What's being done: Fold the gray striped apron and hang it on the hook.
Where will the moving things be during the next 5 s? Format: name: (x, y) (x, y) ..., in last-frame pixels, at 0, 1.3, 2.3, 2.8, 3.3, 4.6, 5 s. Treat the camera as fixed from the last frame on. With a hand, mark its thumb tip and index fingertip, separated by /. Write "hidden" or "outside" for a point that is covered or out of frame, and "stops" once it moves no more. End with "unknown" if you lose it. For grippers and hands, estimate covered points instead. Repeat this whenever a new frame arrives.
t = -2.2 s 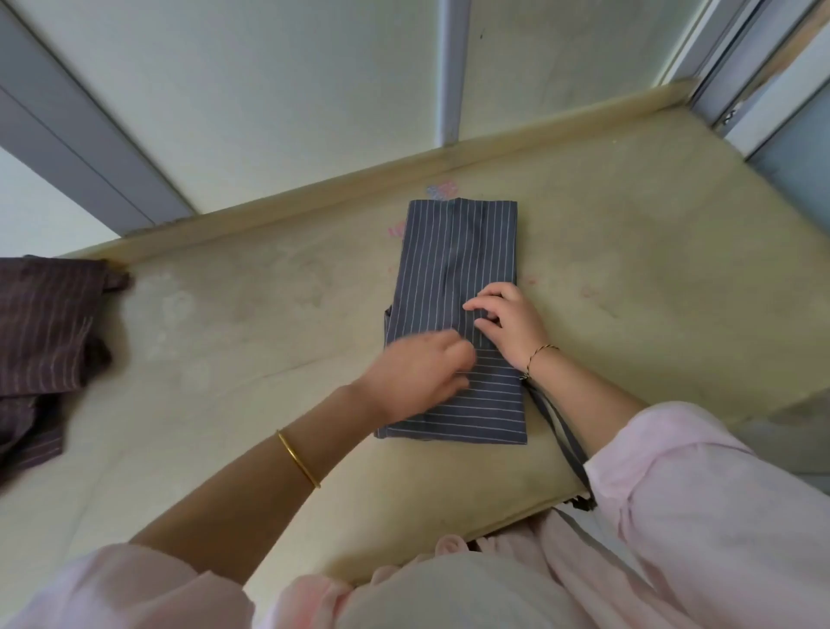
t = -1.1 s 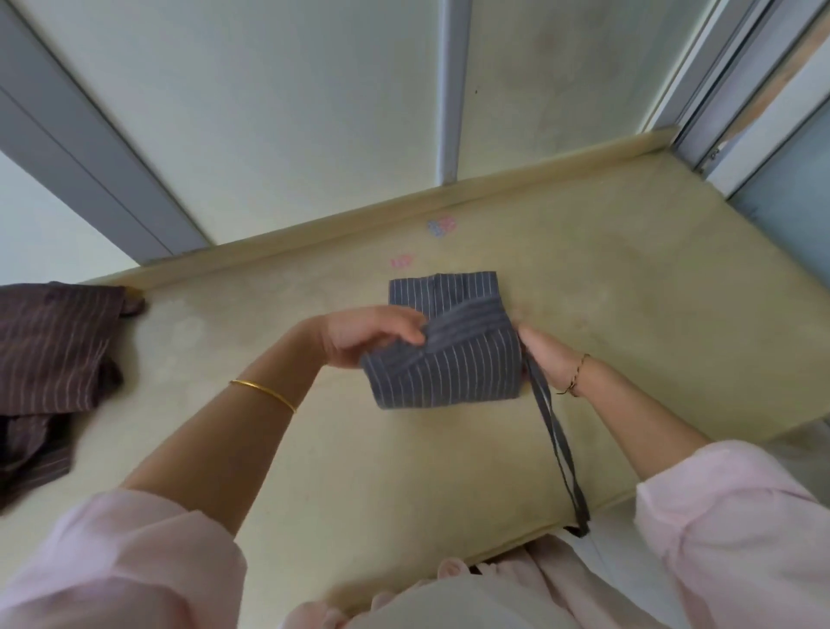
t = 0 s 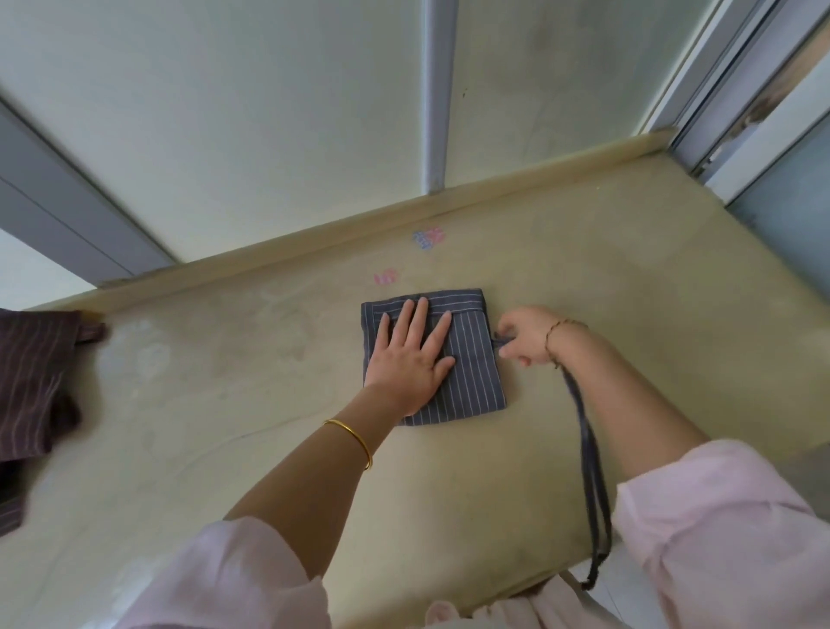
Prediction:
gray striped apron: (438, 358) (429, 278) (424, 405) (422, 400) (443, 390) (465, 357) (448, 331)
left hand: (452, 354)/(444, 309) (391, 297)/(389, 281) (377, 394)/(377, 385) (364, 382)/(359, 379) (430, 370)/(423, 351) (461, 329)/(477, 337) (439, 310)/(463, 312)
right hand: (500, 346)/(497, 330) (456, 295)/(455, 278) (448, 363)/(456, 360) (446, 342)/(468, 344) (476, 329)/(482, 338) (472, 281)/(465, 280) (477, 287)/(477, 291)

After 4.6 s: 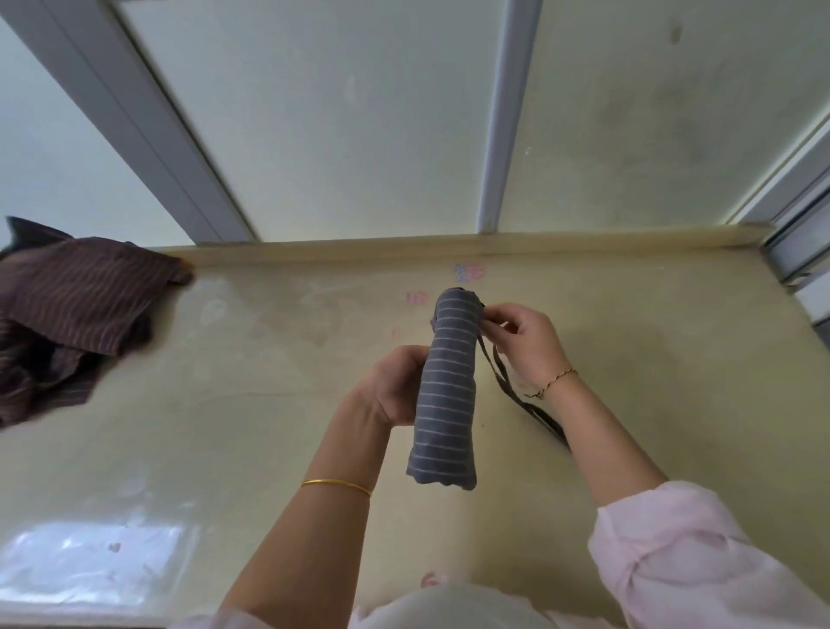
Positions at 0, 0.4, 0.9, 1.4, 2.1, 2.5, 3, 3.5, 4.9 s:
gray striped apron: (449, 386) (439, 357) (471, 335) (478, 351) (501, 407) (507, 381) (508, 333) (480, 399) (467, 427)
left hand: (452, 360)/(462, 371) (437, 336)/(454, 343) (450, 329)/(473, 324) (429, 333)/(455, 332) (492, 359)/(491, 358) (490, 343)/(487, 338) (448, 300)/(455, 305) (441, 380)/(429, 381) (477, 381)/(484, 384)
right hand: (478, 319)/(472, 316) (477, 326)/(477, 329) (445, 336)/(460, 324) (480, 338)/(481, 336) (495, 388)/(496, 381) (528, 334)/(544, 362) (510, 371)/(514, 378) (496, 395)/(485, 375) (495, 361)/(482, 356)

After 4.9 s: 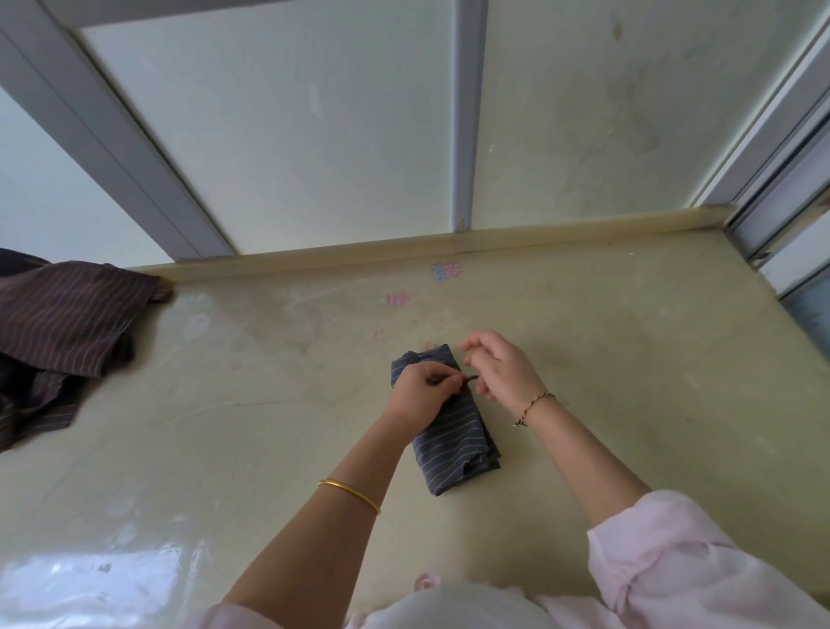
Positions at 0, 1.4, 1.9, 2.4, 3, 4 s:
gray striped apron: (450, 420) (444, 414) (442, 414) (433, 411) stops
left hand: (457, 375)/(464, 378) (445, 378)/(441, 378) (446, 382)/(433, 386) (438, 374)/(431, 391) (459, 378)/(456, 377) (455, 383)/(452, 381)
right hand: (473, 354)/(461, 350) (461, 384)/(456, 384) (465, 388)/(463, 386) (474, 385)/(473, 392) (461, 372)/(457, 381) (460, 392)/(465, 397)

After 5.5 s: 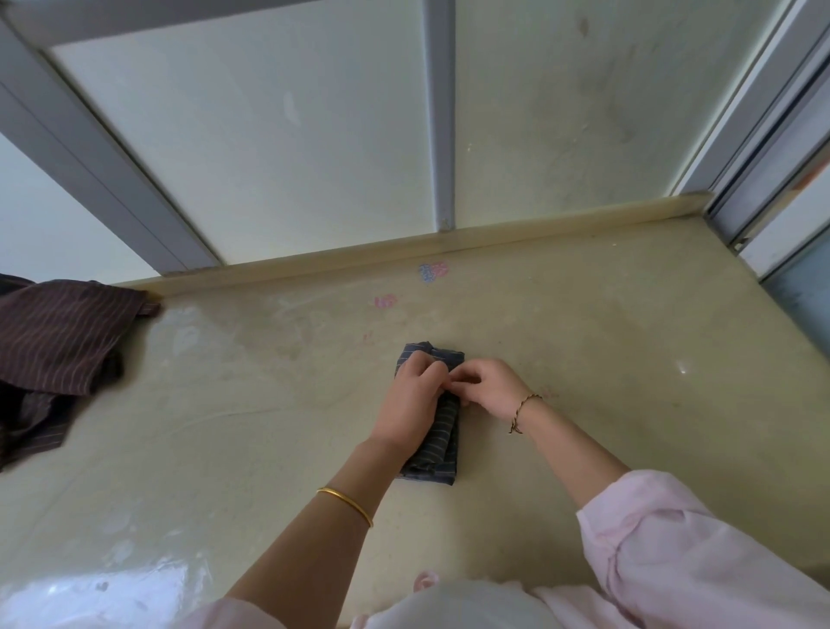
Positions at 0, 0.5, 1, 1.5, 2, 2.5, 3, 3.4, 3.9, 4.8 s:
gray striped apron: (440, 416) (435, 417) (430, 418) (425, 415) (329, 301) (156, 3) outside outside outside outside
left hand: (438, 382)/(443, 386) (441, 386)/(440, 385) (426, 396)/(420, 399) (417, 405)/(421, 394) (339, 256)/(317, 248) outside unknown
right hand: (446, 384)/(441, 386) (453, 390)/(445, 388) (455, 394)/(457, 389) (432, 381)/(451, 370) (322, 285)/(311, 235) outside unknown

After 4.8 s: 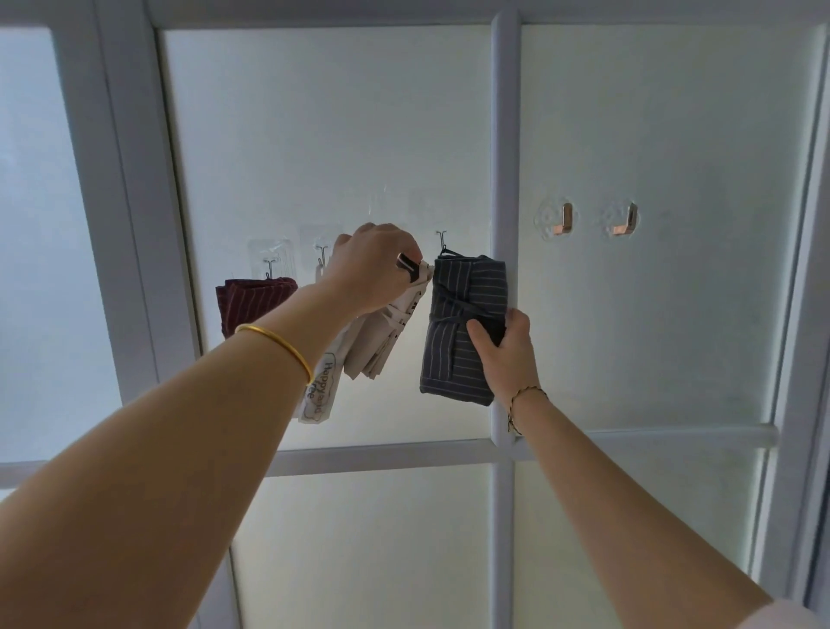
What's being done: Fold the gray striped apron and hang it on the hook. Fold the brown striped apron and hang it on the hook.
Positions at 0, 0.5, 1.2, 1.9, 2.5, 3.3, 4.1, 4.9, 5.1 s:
left hand: (402, 261)/(419, 251) (324, 563)/(351, 538) outside outside outside outside outside outside outside
right hand: (470, 318)/(488, 311) (364, 511)/(354, 499) outside outside outside outside outside outside outside

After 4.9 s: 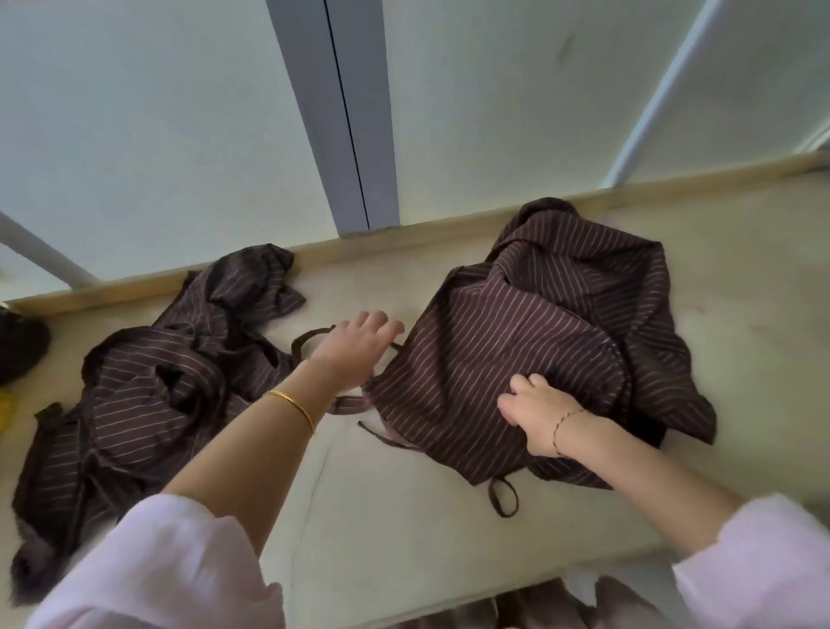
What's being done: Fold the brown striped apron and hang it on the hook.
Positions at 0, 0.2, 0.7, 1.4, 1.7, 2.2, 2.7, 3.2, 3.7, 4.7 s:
brown striped apron: (545, 337) (536, 341) (592, 363) outside outside outside outside outside outside outside
left hand: (368, 352)/(404, 315) (395, 348)/(446, 311) (521, 368)/(501, 365) outside/(634, 617) (661, 617)/(646, 598) (726, 596)/(715, 573) (649, 569)/(638, 560) outside/(765, 567) (788, 626)/(746, 594) (638, 580)/(623, 562)
right hand: (536, 429)/(509, 410) (526, 451)/(510, 421) (633, 425)/(635, 398) outside outside outside outside/(817, 575) outside outside outside

